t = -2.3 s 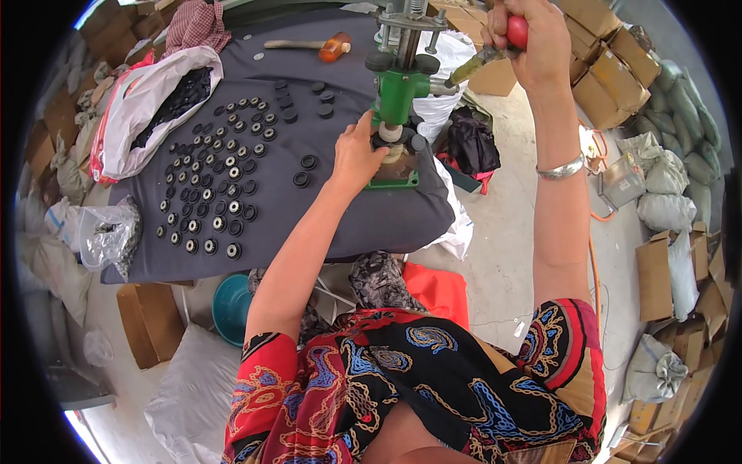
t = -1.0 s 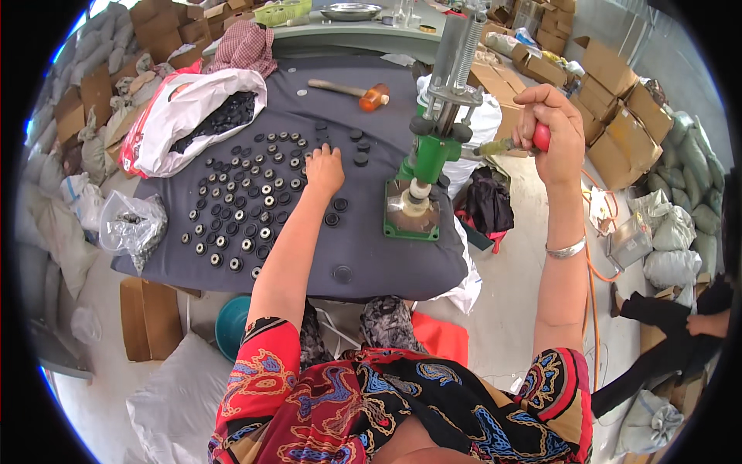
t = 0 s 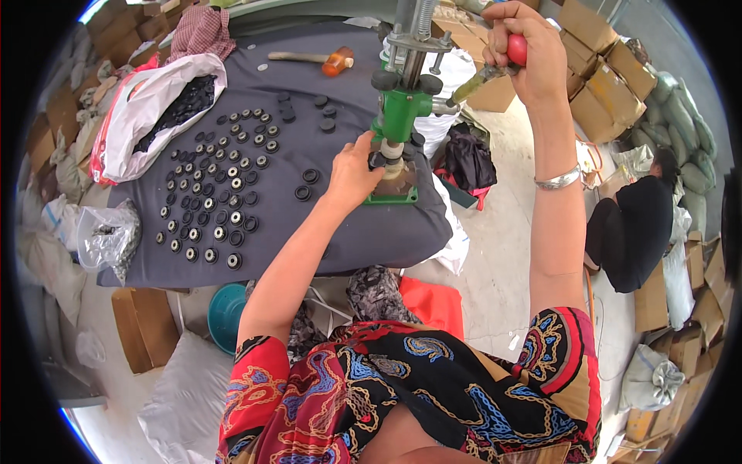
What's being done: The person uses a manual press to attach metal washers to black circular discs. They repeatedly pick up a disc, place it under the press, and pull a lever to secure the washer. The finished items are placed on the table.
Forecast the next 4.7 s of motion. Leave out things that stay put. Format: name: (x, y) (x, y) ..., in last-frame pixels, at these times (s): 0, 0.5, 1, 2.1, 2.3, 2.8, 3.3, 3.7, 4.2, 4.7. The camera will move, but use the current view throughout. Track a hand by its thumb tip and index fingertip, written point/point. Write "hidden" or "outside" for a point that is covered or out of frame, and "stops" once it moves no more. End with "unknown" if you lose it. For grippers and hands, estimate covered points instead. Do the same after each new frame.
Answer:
press lever with red knob: (481, 79) (482, 108) (463, 154) (478, 77) (476, 76) (477, 81) (480, 83) (478, 79) (478, 75) (480, 83)
black disc: hidden hidden hidden hidden hidden hidden (310, 150) (312, 149) (366, 160) (380, 155)
left hand: (377, 171)/(371, 131) (392, 164)/(370, 125) (348, 153)/(344, 131) (322, 132)/(310, 117) (330, 134)/(319, 117) (356, 137)/(348, 115) (295, 166)/(294, 159) (315, 157)/(308, 141) (370, 171)/(362, 139) (390, 165)/(370, 130)
right hand: (514, 22)/(492, 20) (522, 79)/(496, 69) (476, 202)/(464, 195) (532, 33)/(499, 27) (529, 31)/(496, 23) (532, 31)/(499, 24) (523, 26)/(496, 17) (514, 24)/(490, 19) (514, 12)/(492, 13) (518, 27)/(494, 25)

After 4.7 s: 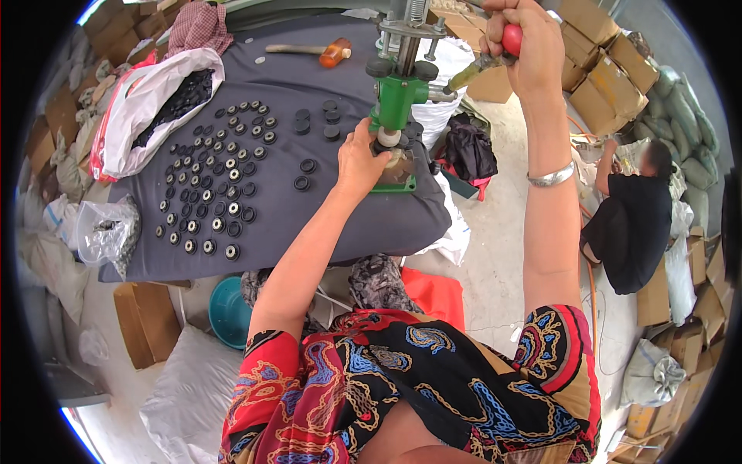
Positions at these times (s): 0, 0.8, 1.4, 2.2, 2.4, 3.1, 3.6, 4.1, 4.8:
press lever with red knob: (477, 68) (462, 148) (476, 79) (476, 80) (476, 93) (475, 102) (476, 76) (476, 75) (469, 121)
black disc: (332, 132) (337, 132) (335, 138) (377, 147) (378, 148) hidden hidden hidden hidden
black disc: (301, 128) (301, 128) (301, 128) (301, 128) (301, 128) (301, 128) (304, 125) (370, 151) (374, 150)
left hand: (388, 154)/(368, 120) (341, 141)/(336, 118) (339, 145)/(332, 126) (392, 154)/(368, 117) (395, 153)/(369, 116) (291, 147)/(283, 132) (309, 132)/(290, 116) (373, 164)/(363, 127) (386, 156)/(365, 119)
right hand: (514, 13)/(490, 11) (471, 193)/(459, 190) (513, 31)/(486, 25) (513, 34)/(486, 27) (517, 67)/(490, 56) (514, 94)/(492, 89) (517, 30)/(488, 26) (509, 30)/(484, 25) (498, 149)/(479, 140)

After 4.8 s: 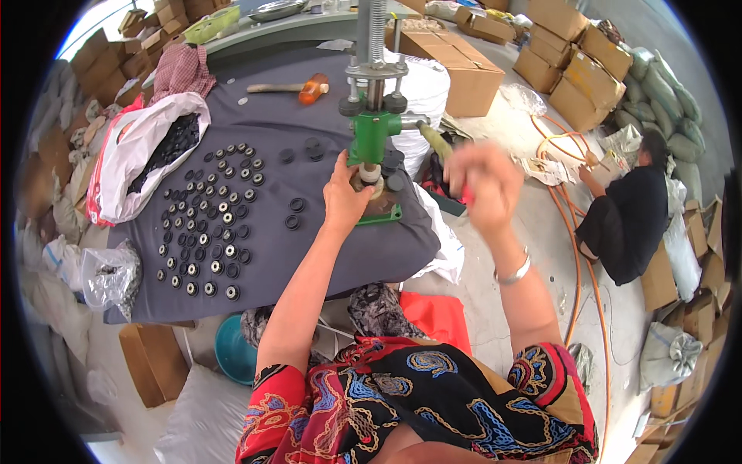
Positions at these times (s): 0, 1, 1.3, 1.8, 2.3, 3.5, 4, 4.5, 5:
press lever with red knob: (442, 148) (445, 93) (443, 93) (443, 129) (439, 156) (444, 104) (439, 167) (441, 108) (445, 96)
black disc: (286, 155) (303, 156) (357, 182) (363, 179) hidden hidden hidden hidden hidden
black disc: (314, 153) (314, 153) (314, 153) (314, 153) (315, 152) (366, 181) (362, 180) hidden hidden
black disc: (312, 144) (312, 144) (312, 144) (312, 144) (312, 144) (312, 144) (312, 144) (316, 141) (338, 157)
left hand: (372, 187)/(348, 153) (310, 162)/(292, 136) (361, 193)/(348, 153) (375, 185)/(348, 149) (318, 162)/(305, 143) (371, 190)/(348, 149) (371, 186)/(349, 148) (318, 150)/(306, 133) (341, 165)/(325, 134)
right hand: (472, 172)/(453, 166) (473, 33)/(451, 35) (472, 30)/(452, 33) (485, 110)/(459, 103) (466, 186)/(448, 180) (477, 51)/(449, 49) (457, 212)/(444, 207) (481, 64)/(452, 65) (481, 36)/(462, 35)

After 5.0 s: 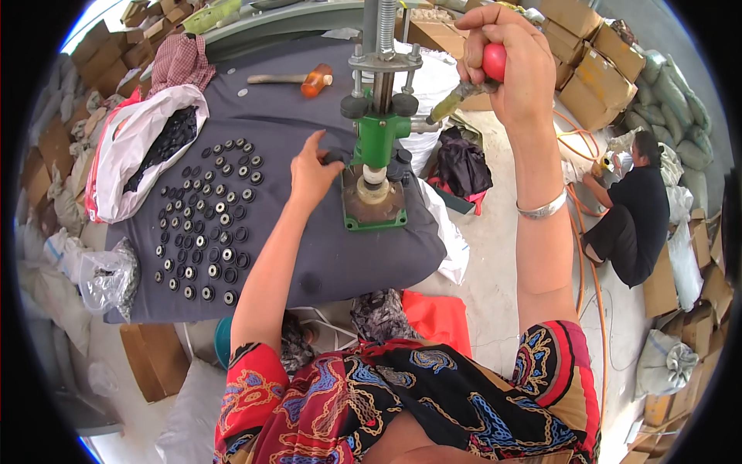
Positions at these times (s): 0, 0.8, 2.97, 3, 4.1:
press lever with red knob: (456, 99) (454, 141) (450, 126) stops
black disc: (336, 158) (363, 181) hidden hidden hidden
left hand: (340, 165)/(322, 132) (380, 186)/(350, 148) (266, 278)/(259, 264) (267, 277)/(261, 264) (271, 274)/(264, 260)
right hand: (499, 32)/(477, 29) (498, 133)/(471, 123) (504, 74)/(473, 65) (505, 74)/(474, 65) (518, 75)/(486, 66)

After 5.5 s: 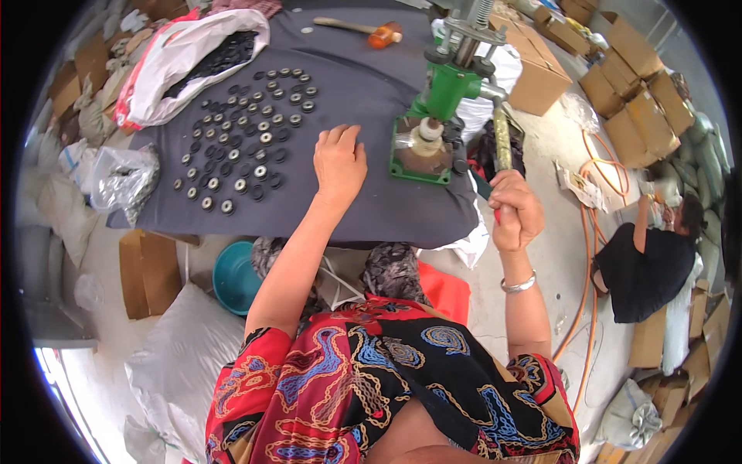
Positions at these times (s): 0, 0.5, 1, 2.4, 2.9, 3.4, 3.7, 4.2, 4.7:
press lever with red knob: (502, 145) (518, 120) (521, 109) (519, 108) (522, 109) (534, 101) (532, 92) (527, 99) (523, 111)
black disc: hidden hidden hidden hidden hidden hidden (371, 154) (419, 136) (420, 135)
left hand: (360, 146)/(357, 129) (345, 168)/(346, 151) (331, 193)/(327, 173) (242, 204)/(234, 193) (243, 205)/(234, 194) (239, 206)/(231, 194) (375, 166)/(369, 143) (428, 146)/(420, 117) (430, 146)/(417, 111)
right hand: (504, 201)/(495, 197) (566, 133)/(549, 123) (576, 105)/(557, 92) (585, 111)/(568, 100) (584, 115)/(569, 104) (580, 82)/(560, 71) (583, 59)/(560, 46) (581, 81)/(558, 68) (576, 123)/(554, 109)

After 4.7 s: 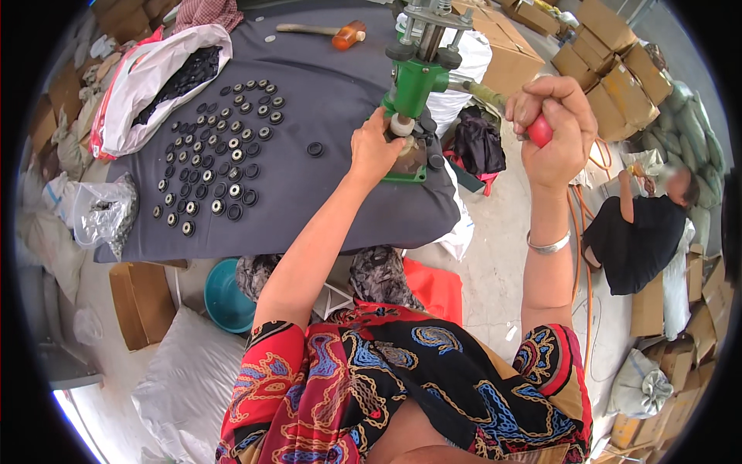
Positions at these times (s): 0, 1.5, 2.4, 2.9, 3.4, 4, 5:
press lever with red knob: (493, 100) (497, 95) (487, 88) (507, 99) (506, 93) (494, 95) (498, 92)
black rimmed disc: (315, 150) (315, 150) (313, 159) (311, 163) (304, 188) (185, 227) hidden
left hand: (402, 142)/(384, 108) (221, 227)/(219, 215) (310, 156)/(319, 145) (315, 168)/(313, 151) (306, 190)/(306, 176) (194, 230)/(185, 222) (193, 231)/(186, 222)
right hand: (551, 107)/(526, 94) (550, 80)/(532, 70) (523, 82)/(503, 75) (520, 85)/(506, 81) (523, 78)/(506, 73) (556, 79)/(539, 68) (547, 79)/(524, 69)

